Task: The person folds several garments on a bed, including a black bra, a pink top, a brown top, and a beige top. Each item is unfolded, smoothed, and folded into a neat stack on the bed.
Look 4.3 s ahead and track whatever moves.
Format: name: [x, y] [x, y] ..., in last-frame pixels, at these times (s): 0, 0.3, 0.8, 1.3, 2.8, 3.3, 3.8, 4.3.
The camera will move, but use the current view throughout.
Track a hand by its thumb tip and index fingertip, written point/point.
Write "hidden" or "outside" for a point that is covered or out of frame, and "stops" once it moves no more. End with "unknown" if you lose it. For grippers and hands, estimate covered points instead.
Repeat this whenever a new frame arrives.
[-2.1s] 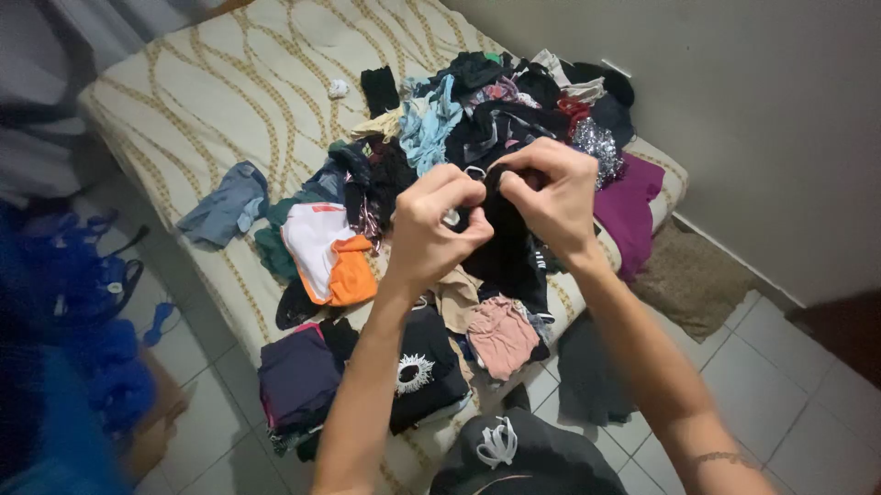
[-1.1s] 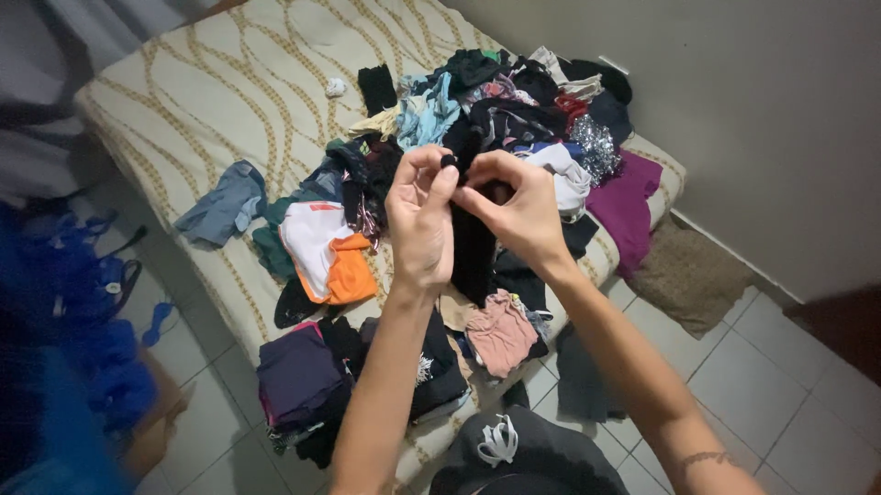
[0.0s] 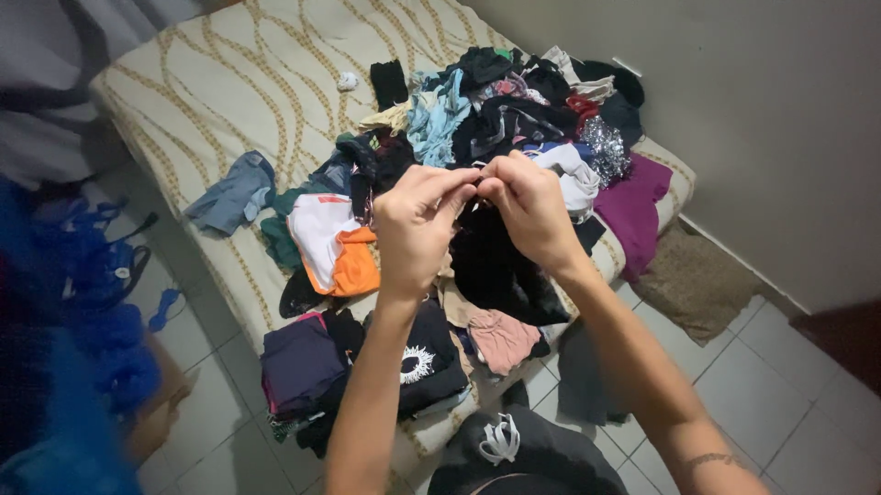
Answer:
black bra top with straps: [493, 265] [490, 258] [495, 265] [487, 261] [492, 266] [485, 276] [477, 282] [477, 266]
left hand: [477, 183]/[481, 173] [474, 195]/[475, 183] [477, 192]/[476, 188] [471, 189]/[473, 193] [473, 194]/[477, 182] [480, 203]/[483, 187] [489, 207]/[481, 189] [462, 193]/[465, 207]
right hand: [476, 177]/[483, 189] [478, 187]/[487, 187] [482, 185]/[491, 184] [479, 191]/[490, 169] [488, 187]/[483, 181] [489, 188]/[487, 190] [498, 195]/[490, 199] [477, 201]/[478, 197]

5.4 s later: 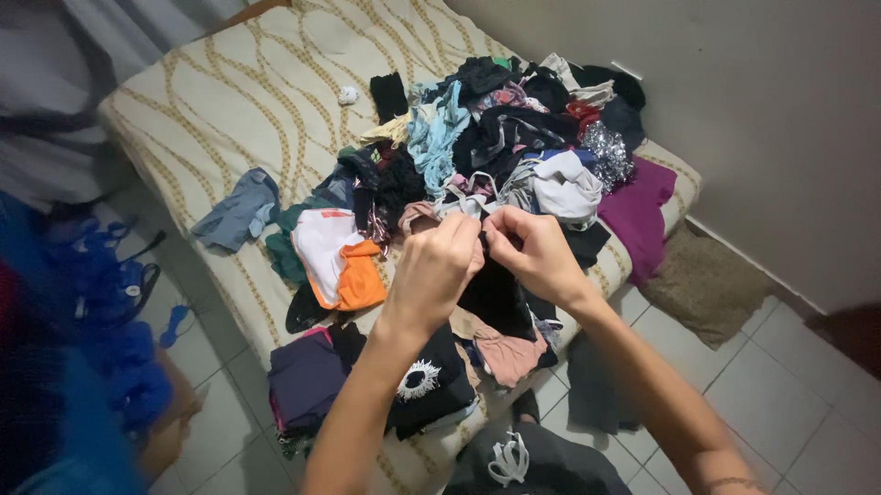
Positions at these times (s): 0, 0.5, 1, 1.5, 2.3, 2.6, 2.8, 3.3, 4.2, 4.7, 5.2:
black bra top with straps: [493, 292] [488, 302] [484, 294] [502, 292] [510, 298] [502, 303] [501, 310] [482, 314] [491, 311] [503, 306] [473, 334]
left hand: [474, 244]/[475, 241] [475, 245]/[479, 243] [480, 240]/[480, 234] [477, 243]/[485, 232] [495, 241]/[484, 224] [507, 243]/[508, 231] [495, 256]/[494, 234] [491, 253]/[487, 256] [472, 246]/[481, 249] [469, 249]/[476, 255] [474, 270]/[474, 265]
right hand: [482, 232]/[486, 239] [486, 236]/[491, 236] [498, 230]/[490, 232] [495, 235]/[493, 233] [504, 238]/[496, 231] [509, 230]/[504, 227] [505, 239]/[501, 245] [499, 230]/[491, 253] [488, 236]/[482, 236] [489, 238]/[492, 242] [488, 255]/[484, 260]

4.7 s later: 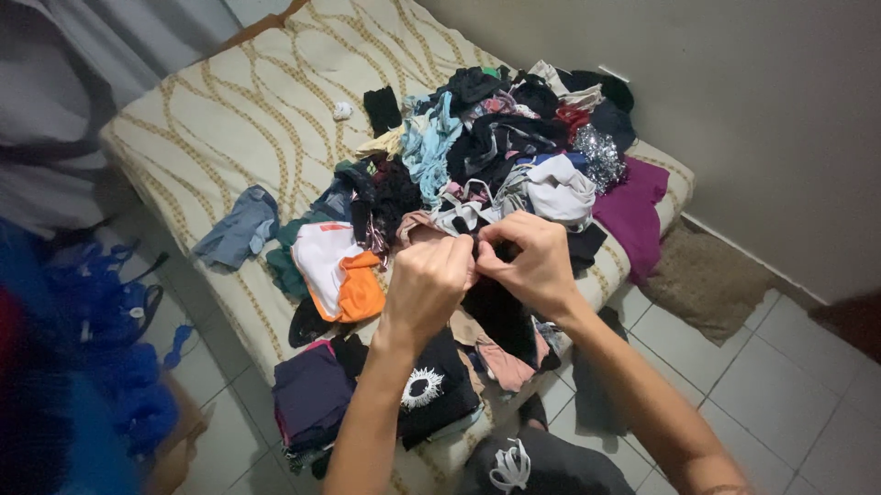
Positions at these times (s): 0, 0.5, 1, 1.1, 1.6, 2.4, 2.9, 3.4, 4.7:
black bra top with straps: [496, 305] [467, 334] [485, 294] [488, 300] [466, 327] [465, 329] [470, 320] [484, 313] [469, 321]
left hand: [460, 252]/[467, 257] [466, 271]/[464, 267] [453, 263]/[462, 269] [450, 261]/[460, 267] [455, 271]/[461, 278] [463, 269]/[463, 266] [462, 257]/[465, 253] [465, 257]/[464, 253] [456, 251]/[455, 254]
right hand: [479, 240]/[482, 244] [479, 257]/[475, 262] [472, 251]/[471, 253] [468, 256]/[466, 253] [462, 261]/[461, 254] [471, 260]/[476, 273] [473, 247]/[476, 245] [476, 254]/[477, 253] [468, 262]/[471, 248]

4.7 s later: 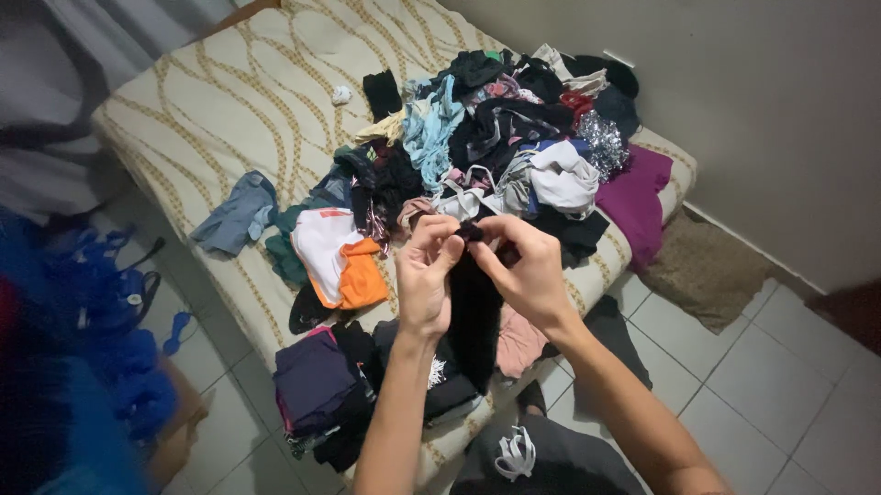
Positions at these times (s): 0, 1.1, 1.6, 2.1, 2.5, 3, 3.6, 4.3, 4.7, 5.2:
black bra top with straps: [474, 305] [493, 255] [501, 283] [523, 269] [514, 289] [525, 256] [530, 284] [488, 279] [485, 299] [523, 292]
left hand: [461, 234]/[460, 237] [431, 283]/[422, 280] [436, 203]/[447, 223] [508, 226]/[514, 225] [518, 228]/[520, 232] [503, 237]/[501, 254] [539, 215]/[538, 194] [490, 203]/[498, 193] [487, 205]/[493, 198] [507, 230]/[499, 223]
right hand: [473, 245]/[476, 231] [560, 179]/[555, 136] [515, 218]/[521, 185] [517, 225]/[512, 204] [533, 214]/[535, 217] [550, 189]/[547, 201] [515, 208]/[514, 202] [526, 211]/[518, 211] [489, 240]/[479, 212] [514, 223]/[517, 215]

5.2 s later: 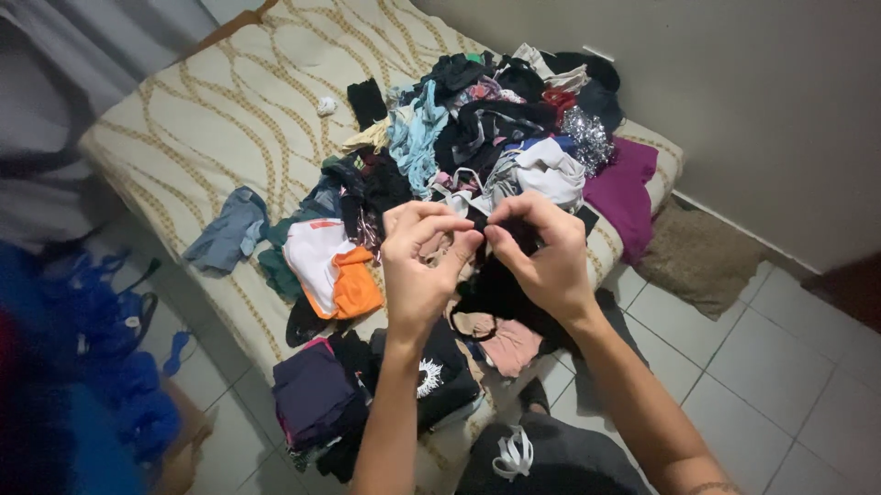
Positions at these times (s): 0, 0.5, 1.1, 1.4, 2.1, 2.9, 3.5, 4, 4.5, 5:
black bra top with straps: [501, 293] [496, 291] [510, 298] [495, 289] [509, 290] [482, 300] [479, 275] [460, 283] [459, 335] [463, 345]
left hand: [480, 233]/[472, 226] [473, 228]/[470, 223] [457, 221]/[462, 217] [468, 220]/[470, 221] [454, 218]/[458, 221] [461, 214]/[466, 212] [459, 204]/[452, 216] [447, 209]/[447, 219] [405, 267]/[409, 259] [426, 376]/[430, 367]
right hand: [488, 225]/[491, 216] [481, 227]/[480, 197] [471, 223]/[467, 211] [475, 217]/[468, 207] [473, 222]/[471, 218] [475, 216]/[472, 220] [470, 203]/[467, 195] [474, 212]/[476, 216] [481, 263]/[482, 260] [472, 378]/[466, 365]

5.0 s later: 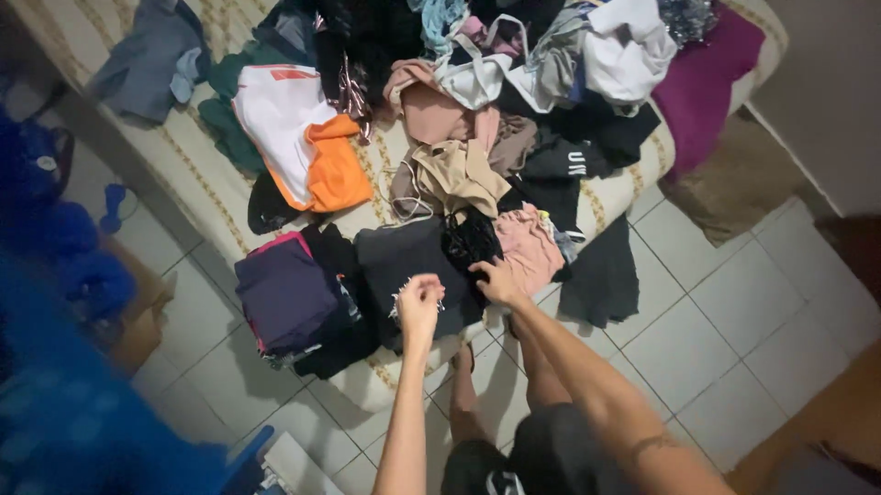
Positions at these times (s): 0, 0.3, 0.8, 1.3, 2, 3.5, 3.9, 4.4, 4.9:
black bra top with straps: [472, 247] [467, 247] [553, 207] [850, 188] outside hidden hidden hidden outside
left hand: [433, 288]/[438, 279] [424, 277]/[432, 269] [532, 191]/[528, 163] [705, 66]/outside [600, 106]/[519, 92] [382, 304]/[395, 293] [359, 294]/[369, 314] [360, 269]/[371, 289] [439, 218]/[434, 179]
right hand: [474, 281]/[469, 267] [466, 244]/[469, 240] [553, 180]/[540, 171] [721, 84]/[743, 99] [654, 172]/[655, 134] [427, 262]/[424, 241] [415, 271]/[391, 259] [430, 297]/[431, 280] [445, 258]/[440, 273]

